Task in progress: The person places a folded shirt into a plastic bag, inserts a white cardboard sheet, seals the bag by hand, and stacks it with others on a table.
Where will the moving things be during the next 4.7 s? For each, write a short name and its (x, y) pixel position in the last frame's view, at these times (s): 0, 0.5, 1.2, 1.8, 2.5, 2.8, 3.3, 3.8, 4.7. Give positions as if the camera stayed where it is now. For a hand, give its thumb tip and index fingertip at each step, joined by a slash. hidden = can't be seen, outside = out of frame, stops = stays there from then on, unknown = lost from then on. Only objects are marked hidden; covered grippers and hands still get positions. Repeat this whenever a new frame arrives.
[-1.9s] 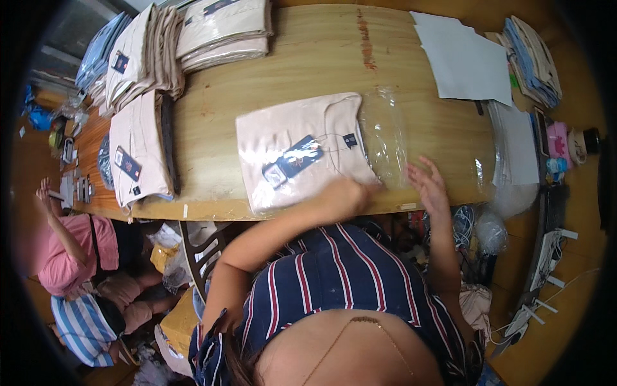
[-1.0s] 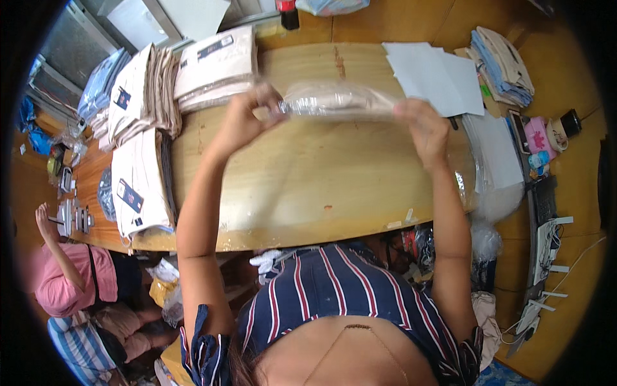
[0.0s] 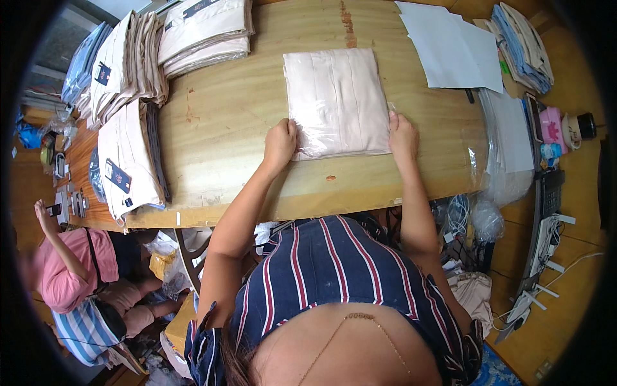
cream folded shirt in clear bag: (336, 104) (330, 104) (332, 103) (355, 117) (330, 154) (332, 156) (332, 160) (340, 148) (311, 20)
cream folded shirt with navy tag: (126, 160) (126, 160) (126, 160) (126, 160) (126, 160) (126, 160) (126, 160) (126, 160) (143, 149)
left hand: (293, 121)/(291, 130) (295, 132)/(293, 114) (293, 160)/(295, 141) (276, 120)/(270, 121) (330, 121)/(323, 99) (330, 125)/(323, 106) (330, 125)/(321, 102) (297, 103)/(269, 84) (121, 202)/(120, 206)
right hand: (392, 115)/(392, 124) (386, 117)/(381, 110) (380, 159)/(387, 114) (413, 128)/(422, 90) (336, 110)/(342, 89) (335, 117)/(341, 95) (335, 114)/(342, 94) (358, 102)/(351, 84) (248, 55)/(248, 49)

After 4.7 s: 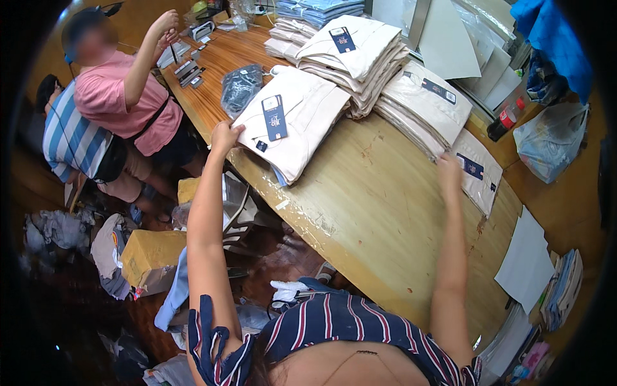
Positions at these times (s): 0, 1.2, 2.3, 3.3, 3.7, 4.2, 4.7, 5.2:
cream folded shirt with navy tag: (289, 118) (289, 120) (395, 237) (401, 244) stops
clear plastic bag: hidden hidden hidden hidden (512, 309) (467, 265) stops
white cardboard sheet: hidden hidden hidden hidden (514, 308) (471, 258) stops
left hand: (237, 129)/(229, 129) (242, 127)/(234, 114) (403, 270)/(421, 256) (419, 296)/(439, 273) (453, 306)/(458, 279) (457, 275)/(471, 266) (446, 320)/(462, 310) (449, 322)/(467, 310)
right hand: (432, 161)/(434, 155) (298, 144)/(314, 134) (436, 224)/(451, 213) (481, 359)/(486, 357) (462, 302)/(465, 295) (456, 322)/(465, 312) (462, 320)/(468, 310) (468, 315)/(471, 310)

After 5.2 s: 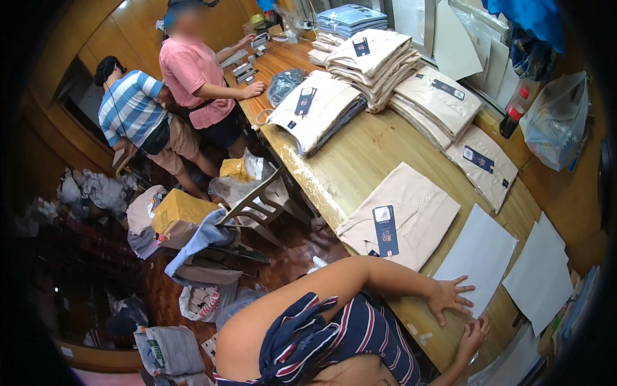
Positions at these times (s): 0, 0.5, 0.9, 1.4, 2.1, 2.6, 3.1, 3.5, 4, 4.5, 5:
clear plastic bag: (472, 270) (474, 272) (474, 280) (472, 277) (473, 278) (471, 274) (467, 275) (467, 276) (467, 277) (449, 316) (456, 291)
white cardboard sheet: (477, 259) (478, 260) (478, 269) (477, 266) (478, 267) (475, 265) (472, 266) (472, 266) (472, 267) (450, 316) (456, 294)
left hand: (444, 326)/(467, 318) (460, 314)/(474, 311) (456, 319)/(470, 317) (457, 321)/(472, 318) (460, 320)/(475, 317) (457, 298)/(471, 293) (453, 294)/(468, 286) unknown
right hand: (469, 326)/(473, 322) (466, 332)/(468, 330) (459, 340)/(461, 337) (457, 343)/(460, 337) (449, 336)/(453, 336) (443, 323)/(452, 320) (443, 326)/(447, 321) (433, 324)/(441, 318) (424, 349)/(430, 344) (424, 361)/(427, 363) (442, 346)/(451, 343)

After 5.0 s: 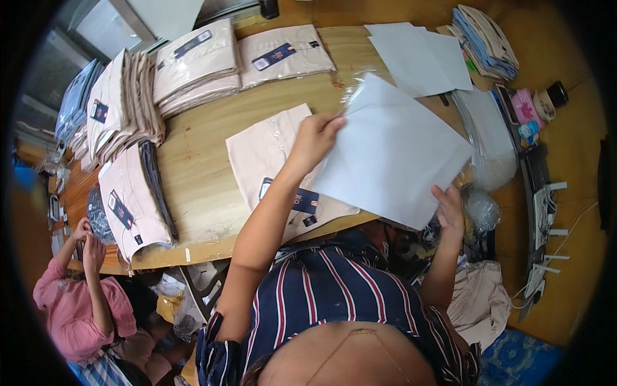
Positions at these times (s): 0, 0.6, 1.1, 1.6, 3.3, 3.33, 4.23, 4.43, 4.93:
cream folded shirt with navy tag: (281, 172) (281, 172) (281, 172) (281, 172) (281, 172) (281, 172) (251, 173) (248, 163) (303, 198)
clear plastic bag: (388, 152) (257, 180) (262, 169) (234, 144) (272, 131) (273, 132) (257, 178) (260, 167) (315, 193)
white cardboard sheet: (390, 152) (387, 90) (424, 62) stops
left hand: (343, 120)/(339, 127) (216, 244)/(207, 244) (226, 115)/(221, 112) (196, 69)/(201, 65) (229, 153)/(227, 153) (230, 155)/(228, 155) (244, 244)/(244, 246) (298, 235)/(301, 228) (316, 157)/(315, 138)
right hand: (432, 184)/(433, 173) (430, 103)/(431, 98) (295, 127)/(291, 115) (287, 84)/(278, 75) (313, 109)/(315, 105) (314, 111)/(316, 108) (321, 175)/(327, 172) (342, 143)/(341, 136) (372, 174)/(357, 164)

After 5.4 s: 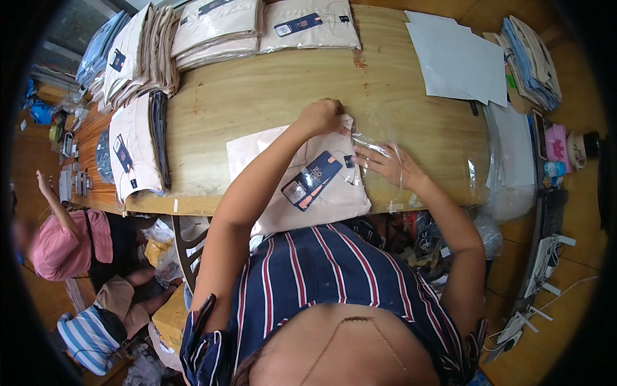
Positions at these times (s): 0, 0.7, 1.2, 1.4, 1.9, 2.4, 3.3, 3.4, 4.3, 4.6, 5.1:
cream folded shirt with navy tag: (299, 176) (344, 44) (337, 110) (337, 112) (340, 113) (339, 114) (349, 106) (349, 105) (335, 137) (330, 140) (333, 149)
clear plastic bag: (313, 174) (347, 33) (338, 123) (339, 116) (341, 113) (341, 114) (355, 102) (354, 101) (339, 134) (335, 140) (337, 151)
left hand: (346, 129)/(338, 112) (266, 15)/(262, 3) (296, 182)/(300, 174) (290, 164)/(292, 161) (293, 131)/(285, 135) (284, 131)/(280, 119) (307, 138)/(303, 142) (311, 143)/(305, 138) (308, 113)/(285, 101) (331, 123)/(320, 101) (332, 127)/(320, 107)
right hand: (377, 166)/(357, 157) (425, 40)/(427, 19) (385, 190)/(382, 185) (390, 169)/(390, 168) (389, 137)/(393, 140) (396, 142)/(397, 132) (372, 150)/(384, 120) (374, 171)/(392, 127) (351, 95)/(361, 73) (329, 107)/(339, 87) (331, 113)/(342, 95)

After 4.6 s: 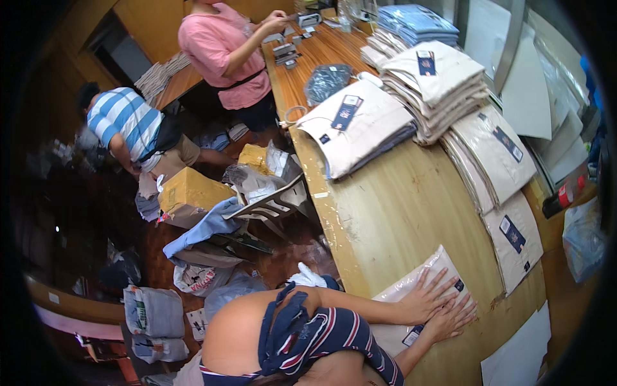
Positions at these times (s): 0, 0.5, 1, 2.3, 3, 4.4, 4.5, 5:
cream folded shirt with navy tag: (422, 304) (413, 312) (406, 304) (410, 311) (532, 309) stops
cream folded shirt with navy tag: (355, 124) (355, 124) (355, 124) (355, 124) (355, 124) (347, 114) (348, 113) (413, 253)
clear plastic bag: (422, 304) (413, 312) (406, 304) (410, 311) (532, 309) stops
left hand: (442, 309)/(457, 292) (438, 311)/(452, 294) (431, 287)/(443, 267) (414, 295)/(422, 284) (308, 153)/(311, 146) (314, 107)/(313, 94) (313, 101)/(314, 88) (349, 239)/(357, 228)
right hand: (452, 298)/(471, 295) (448, 301)/(465, 300) (454, 300)/(474, 293) (431, 340)/(446, 328) (506, 284)/(512, 278) (367, 133)/(368, 133) (366, 132)/(367, 130) (412, 279)/(427, 266)

